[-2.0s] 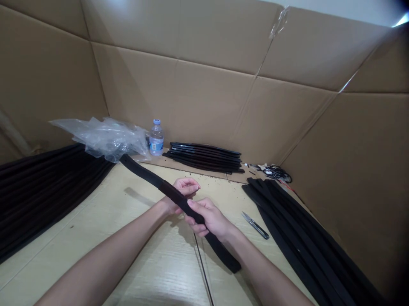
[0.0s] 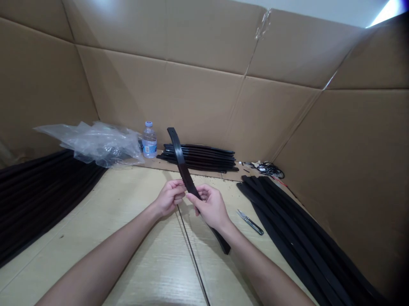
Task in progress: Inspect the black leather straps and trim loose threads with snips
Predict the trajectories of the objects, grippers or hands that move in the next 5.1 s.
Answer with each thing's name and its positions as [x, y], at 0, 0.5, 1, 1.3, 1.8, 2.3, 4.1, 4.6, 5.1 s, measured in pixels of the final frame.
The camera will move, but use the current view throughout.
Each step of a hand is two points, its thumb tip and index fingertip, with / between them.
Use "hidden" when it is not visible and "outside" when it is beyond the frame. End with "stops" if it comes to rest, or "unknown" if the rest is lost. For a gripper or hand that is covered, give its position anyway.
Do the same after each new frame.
curved black strap: [192, 190] [193, 193] [193, 192] [192, 190] [194, 192] [194, 193] [190, 187] [191, 189] [202, 202]
thin dark leather cord: [194, 256] [193, 256] [194, 256] [193, 255] [193, 255] [192, 256] [182, 218] [188, 246] [204, 276]
left hand: [187, 188]/[187, 187] [189, 189]/[187, 190] [189, 190]/[188, 189] [187, 185]/[181, 189] [189, 186]/[186, 191] [190, 187]/[184, 191] [190, 190]/[181, 191] [192, 191]/[182, 193] [202, 198]/[197, 201]
right hand: [188, 195]/[191, 193] [188, 195]/[197, 195] [195, 186]/[195, 196] [192, 190]/[196, 190] [190, 192]/[196, 194] [188, 201]/[190, 196] unknown

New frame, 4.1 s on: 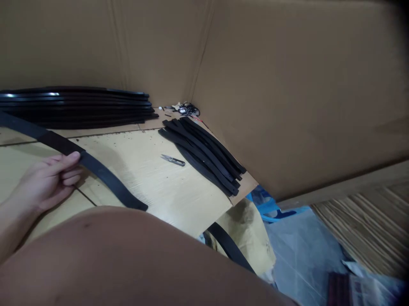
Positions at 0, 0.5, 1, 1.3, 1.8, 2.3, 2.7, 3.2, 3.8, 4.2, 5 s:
curved black strap: [82, 156] [81, 158] [100, 167] [113, 177] [111, 188] [112, 187] [113, 187] [115, 188] [104, 185] [103, 188] [101, 182]
thin dark leather cord: [86, 196] [106, 218] [122, 234] [114, 234] [103, 234] [105, 234] [104, 233] [105, 234] [101, 235] stops
left hand: [83, 160]/[65, 167] [82, 160]/[70, 169] [93, 163]/[95, 169] [105, 172]/[108, 182] [105, 184]/[104, 194] [105, 182]/[97, 197] [108, 184]/[108, 194] [111, 185]/[111, 194] [98, 176]/[100, 190] [96, 189]/[110, 189] [92, 177]/[93, 187]

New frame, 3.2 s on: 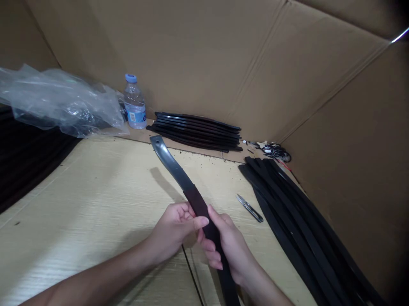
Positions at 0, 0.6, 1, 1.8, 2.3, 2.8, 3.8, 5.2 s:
curved black strap: [207, 221] [201, 214] [201, 219] [198, 208] [195, 202] [192, 206] [193, 197] [193, 198]
thin dark leather cord: [192, 275] [189, 273] [189, 274] [183, 265] [182, 262] [179, 265] [180, 261] [179, 260]
left hand: [209, 221]/[200, 225] [202, 205]/[194, 214] [201, 220]/[201, 218] [195, 200]/[188, 204] [187, 192]/[182, 199] [186, 194]/[175, 208] [187, 192]/[179, 203] [189, 190]/[179, 205]
right hand: [209, 205]/[200, 235] [207, 212]/[196, 223] [198, 236]/[203, 229] [201, 219]/[199, 206] [209, 209]/[198, 204] [196, 232]/[196, 225] [199, 225]/[199, 207] [205, 209]/[198, 205]

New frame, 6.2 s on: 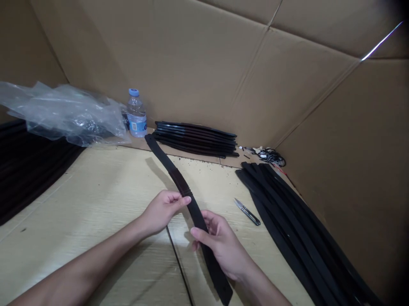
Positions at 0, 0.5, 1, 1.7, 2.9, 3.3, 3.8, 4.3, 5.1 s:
left hand: [191, 199]/[186, 213] [188, 199]/[177, 214] [190, 198]/[185, 211] [189, 200]/[177, 214] [190, 206]/[190, 215] [192, 207]/[189, 222] [192, 207]/[185, 224] [192, 210]/[186, 226] [193, 208]/[191, 222]
right hand: [191, 231]/[191, 222] [196, 221]/[194, 230] [199, 218]/[197, 212] [200, 217]/[196, 211] [200, 218]/[194, 206] [198, 224]/[202, 220] [199, 219]/[194, 216] [194, 229]/[199, 222] [201, 216]/[196, 211]

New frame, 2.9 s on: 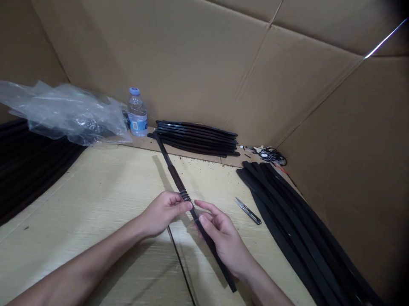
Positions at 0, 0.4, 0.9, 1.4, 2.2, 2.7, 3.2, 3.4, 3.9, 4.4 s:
curved black strap: [190, 207] [195, 203] [192, 201] [194, 203] [190, 202] [194, 199] [196, 197] [192, 201] [198, 200] [195, 199]
thin dark leather cord: [181, 263] [181, 265] [180, 265] [180, 266] [180, 266] [180, 266] [179, 269] [180, 271] [183, 280] [185, 282]
left hand: [192, 205]/[191, 213] [193, 206]/[190, 221] [193, 206]/[186, 223] [193, 209]/[187, 225] [194, 207]/[192, 221] [194, 205]/[190, 222] [195, 207]/[190, 222] [196, 207]/[186, 222] stops
right hand: [201, 217]/[196, 205] [199, 223]/[204, 219] [200, 218]/[195, 215] [196, 227]/[200, 221] [203, 215]/[197, 210] [201, 219]/[199, 213] [195, 228]/[199, 210] [206, 212]/[203, 216] [196, 223]/[198, 216] [196, 223]/[196, 218]

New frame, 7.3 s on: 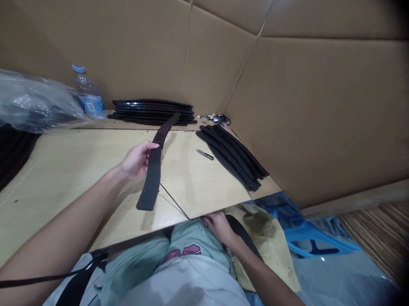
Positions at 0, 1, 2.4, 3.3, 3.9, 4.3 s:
thin dark leather cord: hidden [172, 204] [172, 205] [171, 203] [171, 203] [167, 198]
right hand: [205, 218]/[199, 218] [201, 227]/[198, 228] [200, 231]/[200, 227] [203, 227]/[200, 225] [207, 219]/[208, 225] unknown

